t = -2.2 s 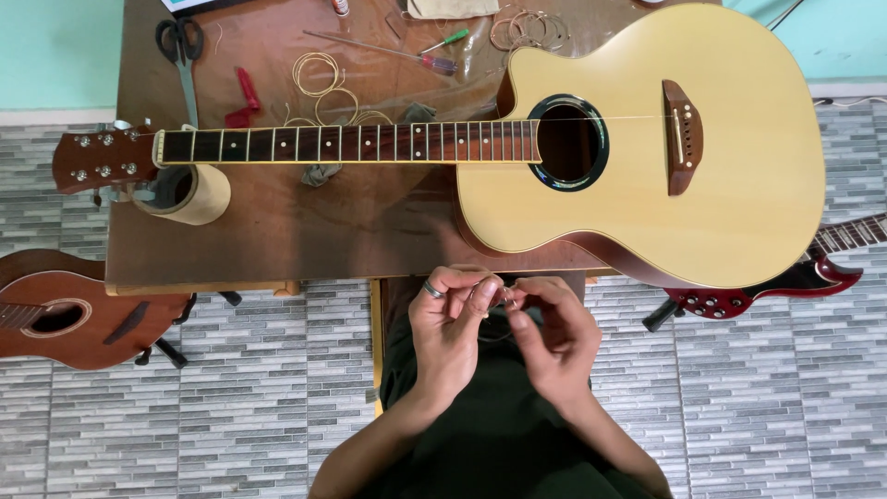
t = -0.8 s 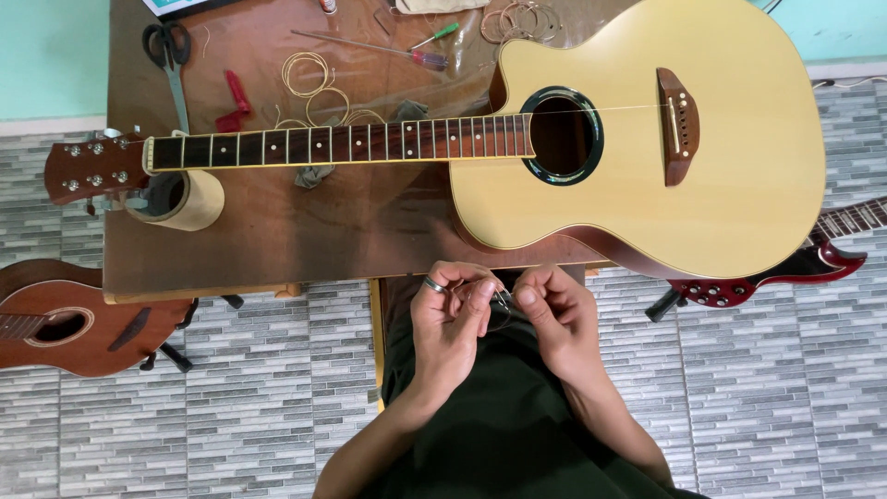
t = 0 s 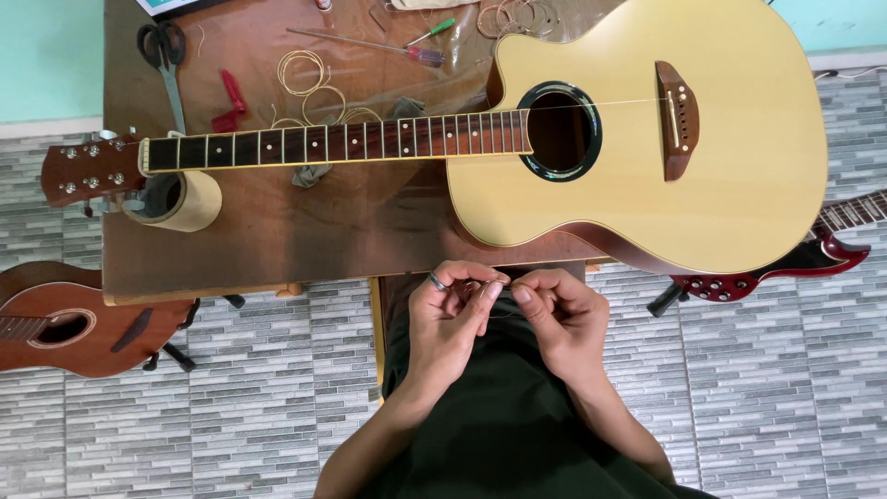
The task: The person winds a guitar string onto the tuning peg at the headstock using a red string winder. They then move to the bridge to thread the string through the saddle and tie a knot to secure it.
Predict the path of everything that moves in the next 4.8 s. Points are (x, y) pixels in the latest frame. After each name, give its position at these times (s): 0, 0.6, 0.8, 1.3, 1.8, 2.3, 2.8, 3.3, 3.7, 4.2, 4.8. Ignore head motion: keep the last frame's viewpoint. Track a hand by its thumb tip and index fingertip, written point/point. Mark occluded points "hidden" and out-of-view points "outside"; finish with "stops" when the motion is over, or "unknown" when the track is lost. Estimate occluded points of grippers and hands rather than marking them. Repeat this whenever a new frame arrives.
thin metal guitar string: (499, 295) (499, 296) (498, 296) (503, 307) (498, 293) (494, 293) (490, 294) (485, 287) (481, 292) (487, 293) (493, 290)
left hand: (498, 286)/(495, 277) (497, 284)/(490, 274) (499, 285)/(494, 271) (503, 289)/(499, 280) (478, 271)/(472, 266) (472, 268)/(468, 263) (465, 268)/(453, 256) (459, 268)/(449, 268) (458, 272)/(452, 259) (483, 299)/(467, 239) (471, 283)/(481, 285)
right hand: (516, 287)/(518, 289) (523, 286)/(521, 288) (521, 283)/(518, 287) (520, 288)/(515, 295) (562, 260)/(552, 269) (539, 269)/(534, 269) (543, 268)/(541, 255) (503, 322)/(511, 290) (488, 310)/(483, 288) (496, 311)/(497, 304) (507, 306)/(505, 301)

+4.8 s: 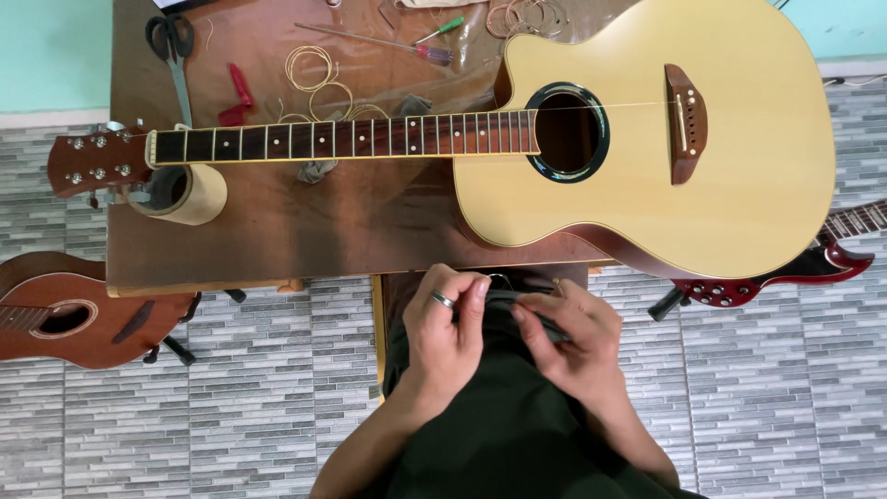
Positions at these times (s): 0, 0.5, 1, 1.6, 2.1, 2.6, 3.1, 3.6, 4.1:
thin metal guitar string: (500, 290) (504, 290) (516, 287) (490, 296) (484, 309) (472, 326) (478, 333) (495, 362) (504, 371)
left hand: (479, 283)/(488, 284) (481, 288)/(497, 294) (502, 298)/(510, 319) (460, 263)/(466, 328) (445, 297)/(455, 340) (431, 333)/(441, 359) (449, 335)/(445, 366) (482, 351)/(454, 376) (493, 373)/(476, 386)
right hand: (514, 306)/(512, 301) (501, 311)/(498, 303) (525, 293)/(523, 302) (522, 314)/(517, 303) (518, 326)/(528, 320) (517, 324)/(514, 313) (492, 344)/(496, 336) (493, 368)/(511, 358) (504, 377)/(511, 362)

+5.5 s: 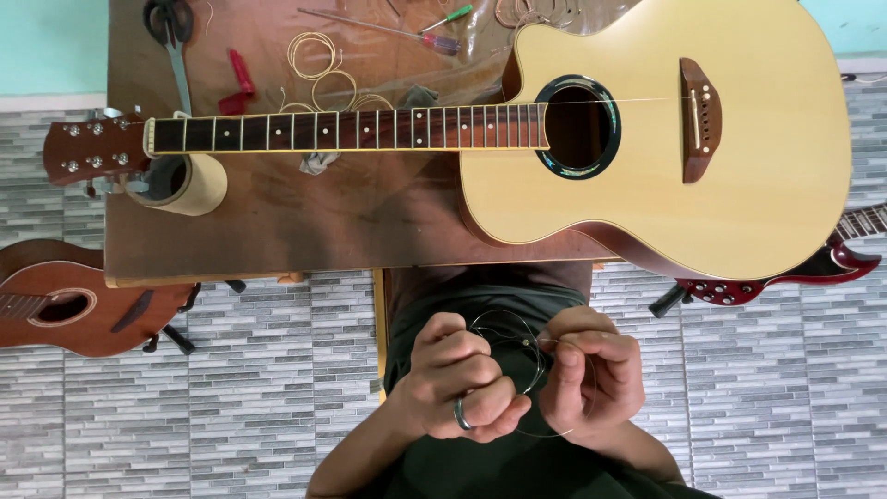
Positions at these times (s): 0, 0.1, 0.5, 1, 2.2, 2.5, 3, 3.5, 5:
thin metal guitar string: (518, 360) (520, 358) (520, 353) (521, 359) (537, 350) (537, 347) (536, 343) (543, 343) (534, 314)
left hand: (523, 396)/(503, 390) (524, 392)/(505, 387) (529, 384)/(510, 383) (508, 462)/(510, 385) (540, 364)/(537, 361) (543, 366)/(538, 361) (542, 364)/(541, 355) (538, 357)/(538, 349) (513, 318)/(514, 320)
right hand: (574, 345)/(572, 350) (579, 347)/(575, 349) (550, 338)/(563, 348) (550, 343)/(568, 347) (572, 340)/(592, 354) (572, 336)/(591, 353) (559, 338)/(574, 344) (558, 338)/(568, 346) (596, 324)/(614, 335)

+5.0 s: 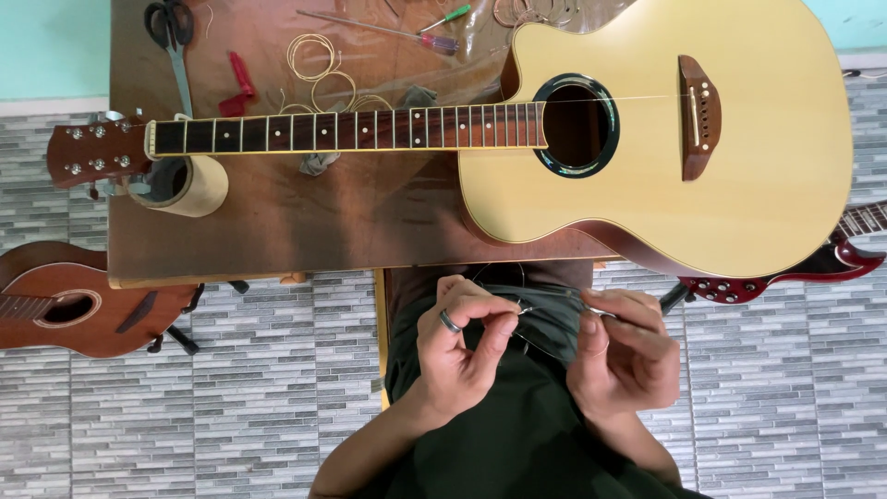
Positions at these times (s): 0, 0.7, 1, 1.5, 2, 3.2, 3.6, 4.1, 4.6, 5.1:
thin metal guitar string: (532, 310) (514, 314) (507, 315) (514, 303) (512, 305) (552, 343) (546, 308) (534, 292) (527, 304) (512, 280)
left hand: (510, 314)/(512, 316) (514, 299)/(506, 308) (480, 275)/(513, 306) (501, 309)/(512, 298) (502, 297)/(505, 292) (467, 306)/(471, 262) (530, 311)/(529, 299) (473, 270)/(474, 274) (516, 302)/(520, 297) (481, 280)/(487, 282)
right hand: (593, 320)/(612, 331) (547, 324)/(533, 315) (532, 316)/(529, 317) (526, 301)/(515, 298) (539, 294)/(514, 270) (580, 320)/(551, 323) (581, 290)/(545, 280) (556, 298)/(532, 278) (569, 264)/(528, 258) (560, 304)/(553, 263)

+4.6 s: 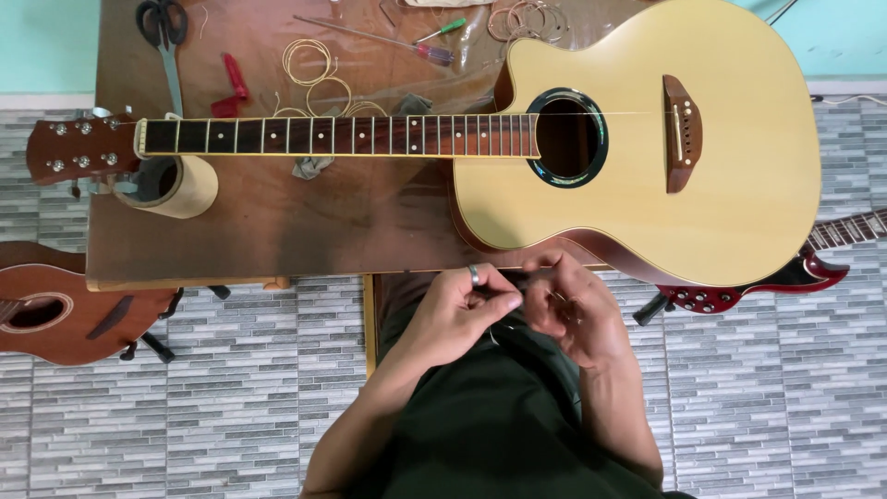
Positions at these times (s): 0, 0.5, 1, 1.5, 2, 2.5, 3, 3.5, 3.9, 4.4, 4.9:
thin metal guitar string: (524, 305) (510, 280) (509, 280) (517, 269) (507, 270) (504, 285) (510, 288) (516, 279) (510, 328) (494, 335) (503, 156)
left hand: (514, 302)/(517, 297) (480, 280)/(485, 282) (481, 280)/(489, 284) (494, 274)/(494, 267) (462, 261)/(453, 274) (457, 260)/(449, 276) (468, 271)/(461, 239) (471, 244)/(482, 257) (393, 236)/(399, 255) (487, 271)/(480, 282) (368, 231)/(374, 247)
right hand: (566, 266)/(525, 260) (556, 305)/(549, 265) (556, 279)/(548, 270) (584, 251)/(574, 247) (602, 247)/(589, 254) (607, 255)/(594, 254) (599, 255)/(587, 254) (615, 272)/(607, 262) (669, 261)/(660, 244) (537, 296)/(522, 298) (747, 264)/(742, 268)

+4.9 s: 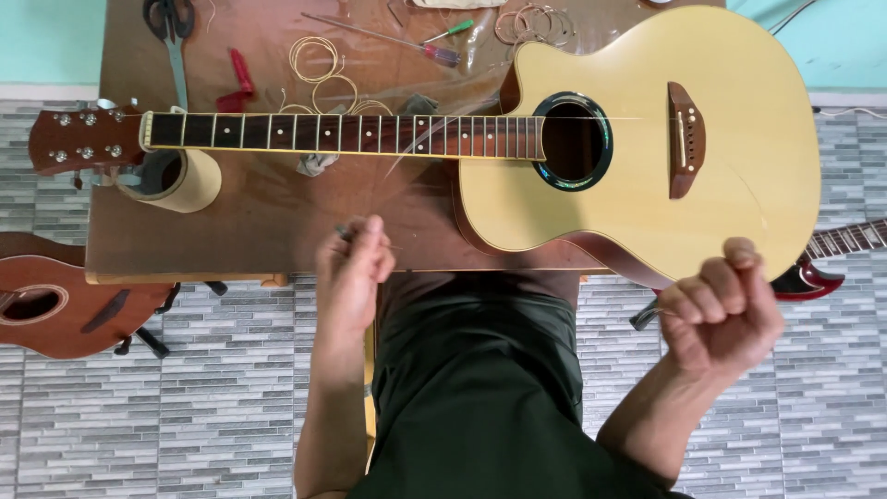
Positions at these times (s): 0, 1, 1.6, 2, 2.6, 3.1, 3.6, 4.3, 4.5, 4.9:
thin metal guitar string: (513, 152) (576, 266) (538, 268) (537, 271) (499, 291) (500, 283) (482, 280) (464, 276) (466, 290) (463, 278)
left hand: (375, 226)/(379, 242) (518, 295)/(531, 303) (307, 279)/(316, 275) (406, 270)/(423, 264) (499, 281)/(510, 270) (486, 290)/(478, 228) (437, 245)/(439, 247) (399, 241)/(389, 234) (430, 257)/(423, 258) (441, 246)/(460, 270)
right hand: (753, 266)/(748, 270) (692, 236)/(680, 227) (810, 240)/(804, 241) (782, 300)/(774, 297) (486, 313)/(489, 276) (527, 282)/(507, 286) (527, 290)/(514, 286) (546, 284)/(537, 286) (510, 301)/(505, 301) (482, 296)/(533, 224)

